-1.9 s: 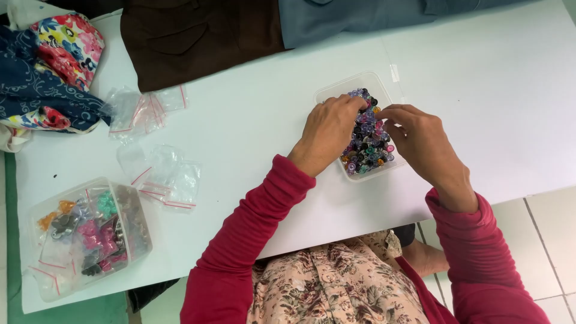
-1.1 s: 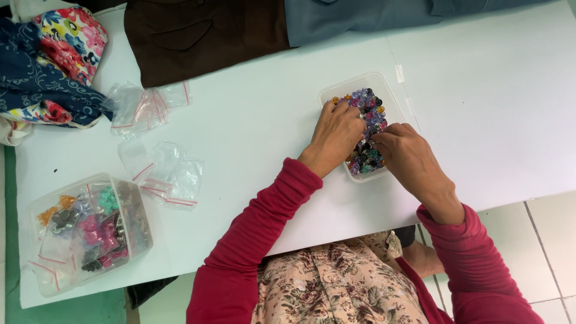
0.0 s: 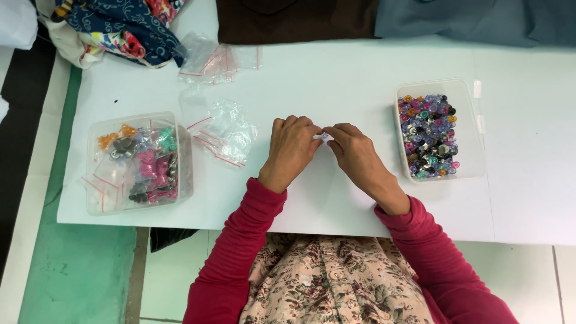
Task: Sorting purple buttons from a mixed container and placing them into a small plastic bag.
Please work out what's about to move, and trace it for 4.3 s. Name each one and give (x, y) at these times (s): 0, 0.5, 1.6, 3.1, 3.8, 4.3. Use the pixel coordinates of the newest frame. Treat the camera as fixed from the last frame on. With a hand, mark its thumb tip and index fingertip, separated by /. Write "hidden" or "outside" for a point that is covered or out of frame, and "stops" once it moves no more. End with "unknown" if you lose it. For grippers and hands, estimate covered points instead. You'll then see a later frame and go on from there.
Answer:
left hand: (318, 142)/(319, 134) (417, 134)/(416, 135) (321, 138)/(324, 126) (338, 130)/(349, 113) (422, 111)/(427, 110) (426, 106)/(425, 111)
right hand: (332, 141)/(325, 130) (435, 139)/(431, 130) (341, 136)/(333, 127) (355, 138)/(349, 131) (448, 110)/(439, 99) (438, 124)/(437, 117)

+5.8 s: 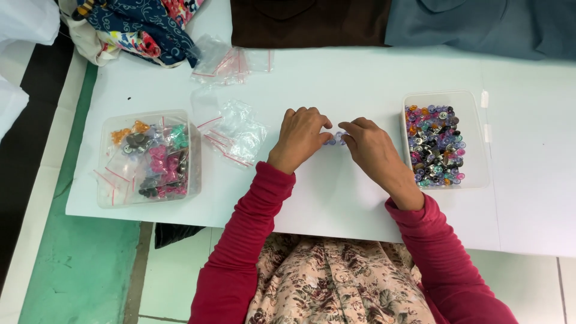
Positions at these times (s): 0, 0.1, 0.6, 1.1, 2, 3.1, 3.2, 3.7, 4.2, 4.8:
left hand: (327, 136)/(327, 127) (335, 127)/(335, 120) (424, 131)/(425, 132) (422, 131)/(421, 130) (410, 130)/(411, 125) (416, 137)/(419, 148) (417, 138)/(415, 143) (418, 135)/(416, 141) (362, 137)/(357, 132) (252, 153)/(250, 149)
right hand: (346, 136)/(341, 128) (356, 133)/(352, 123) (438, 138)/(435, 133) (445, 131)/(438, 122) (426, 134)/(421, 123) (447, 146)/(440, 137) (444, 144)/(439, 136) (439, 141)/(433, 131) (386, 136)/(375, 129) (271, 146)/(268, 141)

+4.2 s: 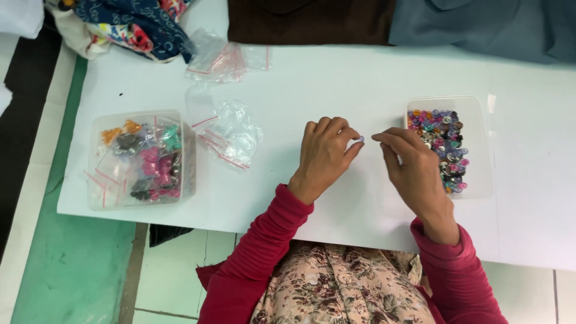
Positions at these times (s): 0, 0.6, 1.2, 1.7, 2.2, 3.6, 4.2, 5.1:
small clear zip bag with red seal: (241, 147) (241, 147) (225, 147) (245, 150) (309, 103) (319, 116) (310, 129) (304, 125)
left hand: (360, 144)/(355, 139) (246, 158)/(244, 153) (215, 177)/(196, 161) (242, 158)/(240, 145) (307, 103)/(300, 106) (323, 112)/(316, 116) (329, 153)/(323, 111) (320, 144)/(311, 106)
right hand: (384, 144)/(373, 137) (266, 151)/(263, 145) (232, 162)/(234, 159) (258, 147)/(254, 150) (342, 111)/(339, 98) (321, 125)/(322, 126) (316, 136)/(320, 140) (337, 133)/(335, 122)

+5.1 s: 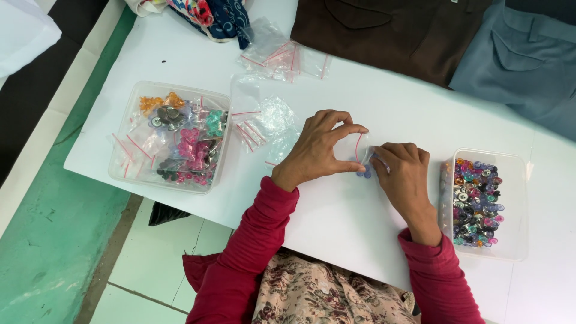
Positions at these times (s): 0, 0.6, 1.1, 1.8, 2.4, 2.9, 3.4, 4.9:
small clear zip bag with red seal: (351, 147) (351, 151) (353, 150) (353, 140) (335, 118) (355, 155) (343, 130) (349, 150)
left hand: (363, 171)/(365, 131) (366, 171)/(366, 139) (366, 171)/(366, 136) (366, 159)/(363, 124) (354, 139)/(344, 96) (365, 175)/(363, 143) (358, 151)/(353, 112) (361, 171)/(362, 136)
right hand: (375, 161)/(376, 151) (387, 149)/(385, 142) (395, 148)/(389, 142) (391, 162)/(386, 153) (384, 157)/(382, 146) (378, 161)/(376, 150) (370, 174)/(367, 162) (381, 153)/(378, 144)

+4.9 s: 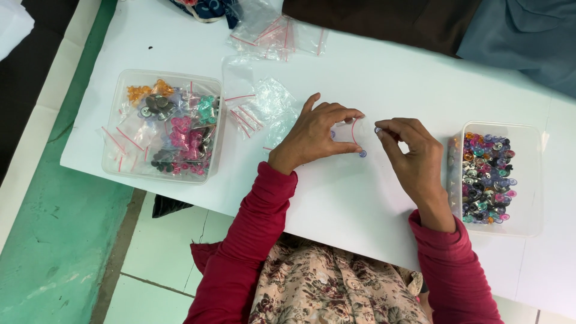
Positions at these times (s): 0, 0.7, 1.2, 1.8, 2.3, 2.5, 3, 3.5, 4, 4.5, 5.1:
small clear zip bag with red seal: (348, 132) (343, 120) (359, 134) (365, 134) (386, 120) (387, 121) (382, 116) (377, 115) (382, 118) stops
left hand: (361, 154)/(361, 116) (360, 143)/(358, 98) (375, 159)/(376, 115) (385, 148)/(366, 122) (370, 145)/(372, 123) (373, 145)/(375, 122) (372, 137)/(370, 118) (364, 130)/(366, 114) (366, 141)/(369, 120) (367, 136)/(366, 129) (368, 132)/(368, 128)
right hand: (382, 133)/(378, 124) (356, 156)/(352, 147) (387, 129)/(393, 118) (355, 149)/(359, 133) (374, 129)/(375, 127) (373, 130)/(375, 126) (376, 129)/(378, 130) (362, 140)/(368, 138) (366, 135)/(367, 130) (367, 134)/(370, 130) (373, 132)/(374, 128)

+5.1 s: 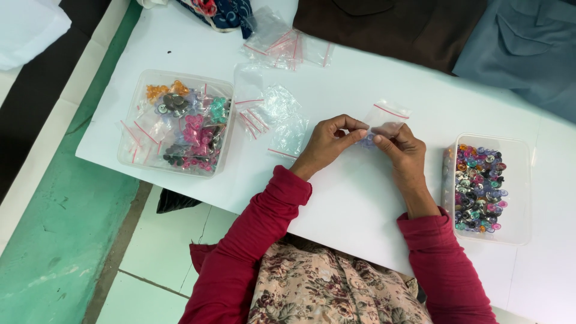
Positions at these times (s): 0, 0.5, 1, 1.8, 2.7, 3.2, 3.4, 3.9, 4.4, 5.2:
small clear zip bag with red seal: (382, 123) (374, 130) (376, 131) (370, 127) (375, 137) (378, 136) (375, 138) (357, 133) (290, 145) (143, 120)
left hand: (366, 133)/(366, 130) (364, 137)/(363, 133) (366, 141)/(364, 140) (359, 123)/(360, 121) (376, 144)/(376, 128) (366, 135)/(366, 130) (369, 139)/(369, 135) (350, 121)/(349, 116) (269, 137)/(269, 129) (141, 119)/(124, 104)
right hand: (371, 134)/(372, 131) (370, 138)/(373, 139) (381, 134)/(383, 131) (355, 142)/(360, 139) (384, 136)/(385, 132) (389, 135)/(389, 131) (381, 139)/(381, 135) (352, 146)/(355, 141) (298, 147)/(295, 140) (227, 127)/(218, 104)

